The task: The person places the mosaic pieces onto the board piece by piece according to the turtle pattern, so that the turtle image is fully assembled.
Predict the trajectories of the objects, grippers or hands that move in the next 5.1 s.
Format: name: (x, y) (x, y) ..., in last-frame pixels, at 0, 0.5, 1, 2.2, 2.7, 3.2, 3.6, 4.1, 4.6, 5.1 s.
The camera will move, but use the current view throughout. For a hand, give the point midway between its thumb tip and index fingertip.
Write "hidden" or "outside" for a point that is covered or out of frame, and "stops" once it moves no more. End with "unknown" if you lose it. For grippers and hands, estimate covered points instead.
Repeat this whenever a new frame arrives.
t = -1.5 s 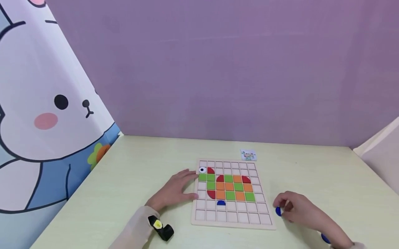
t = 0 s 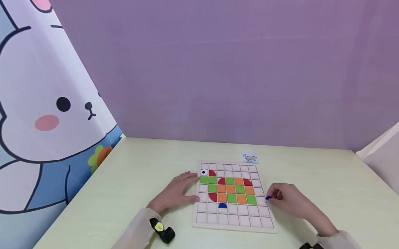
blue semicircle mosaic piece: (269, 198) (258, 187) (258, 188) (258, 195) stops
blue semicircle mosaic piece: (328, 246) (328, 246) (328, 246) (328, 246) (328, 246) (328, 246) (319, 242) (303, 231) (287, 223) (278, 219)
right hand: (268, 201) (257, 190) (257, 192) (295, 206) (316, 227) (322, 248) (315, 244) (300, 234) (287, 225) (278, 222)

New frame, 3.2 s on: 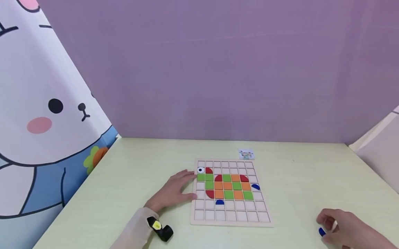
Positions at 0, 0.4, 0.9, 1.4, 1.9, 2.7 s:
blue semicircle mosaic piece: (322, 232) (315, 227) (299, 217) (284, 211) (275, 208) (249, 204)
right hand: (318, 233) (311, 230) (297, 221) (284, 214) (276, 211) (249, 207)

